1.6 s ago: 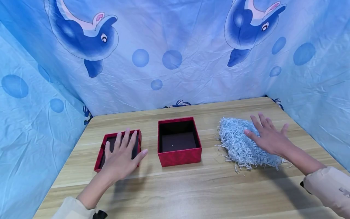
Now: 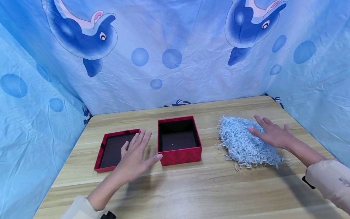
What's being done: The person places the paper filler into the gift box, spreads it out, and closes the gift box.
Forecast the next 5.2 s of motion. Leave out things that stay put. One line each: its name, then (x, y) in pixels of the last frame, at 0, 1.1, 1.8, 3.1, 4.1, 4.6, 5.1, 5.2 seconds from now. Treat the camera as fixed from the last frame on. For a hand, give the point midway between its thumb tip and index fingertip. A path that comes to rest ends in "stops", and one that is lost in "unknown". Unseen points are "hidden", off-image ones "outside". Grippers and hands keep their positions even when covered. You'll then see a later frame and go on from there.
light blue shredded paper filler: (246, 142) (246, 142) (246, 142) (242, 142) (241, 144) (244, 142) (246, 135) (246, 134)
right hand: (251, 122) (249, 124) (247, 122) (238, 140) (242, 141) (245, 136) (249, 128) (249, 127)

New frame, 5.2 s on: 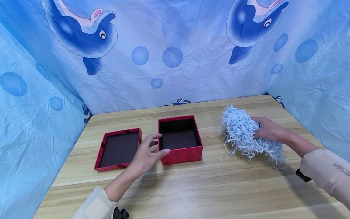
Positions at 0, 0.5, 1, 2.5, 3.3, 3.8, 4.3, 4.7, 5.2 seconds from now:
light blue shredded paper filler: (247, 134) (246, 129) (244, 125) (234, 117) (226, 116) (219, 115) (208, 114) (197, 113) (188, 116)
right hand: (250, 127) (250, 122) (247, 120) (237, 111) (230, 111) (224, 109) (213, 109) (202, 109) (193, 111)

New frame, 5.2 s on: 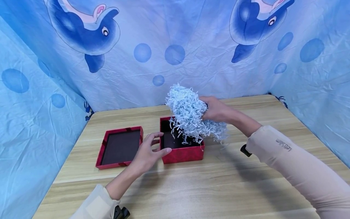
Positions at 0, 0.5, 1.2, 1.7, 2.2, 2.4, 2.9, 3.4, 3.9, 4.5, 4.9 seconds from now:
light blue shredded paper filler: (190, 114) (181, 118) (169, 127) (166, 127) (168, 128) (170, 129) (171, 130) (169, 132) (171, 130) (173, 129) (177, 132)
left hand: (163, 142) (163, 142) (163, 140) (163, 140) (163, 141) (163, 142) (163, 142) (163, 142) (166, 139) (169, 136) unknown
right hand: (195, 109) (186, 112) (171, 125) (163, 131) (169, 128) (171, 125) (166, 117) (159, 118) (163, 128) (168, 130) (169, 120)

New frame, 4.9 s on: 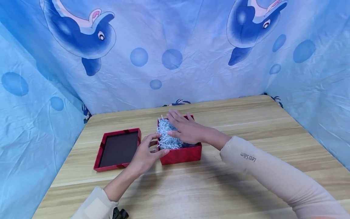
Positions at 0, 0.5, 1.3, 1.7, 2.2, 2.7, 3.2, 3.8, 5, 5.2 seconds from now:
right hand: (163, 124) (156, 136) (163, 144) (161, 139) (157, 137) (165, 142) (162, 139) (160, 136) (161, 137) (158, 132)

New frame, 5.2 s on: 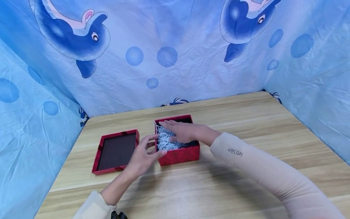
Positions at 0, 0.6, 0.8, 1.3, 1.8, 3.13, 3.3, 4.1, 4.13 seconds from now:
right hand: (160, 133) (157, 135) (159, 139) (157, 134) (158, 137) (169, 125) (168, 124) (162, 120) (161, 120)

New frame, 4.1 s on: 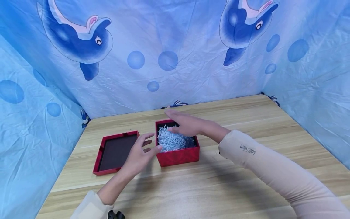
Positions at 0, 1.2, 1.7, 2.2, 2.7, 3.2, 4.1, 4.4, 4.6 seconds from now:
left hand: (154, 141) (115, 137) (102, 137) (95, 141) (95, 147) (96, 149) unknown
right hand: (162, 121) (143, 121) (127, 135) (125, 148) (130, 147) (128, 151) (128, 151) (127, 149) (126, 148)

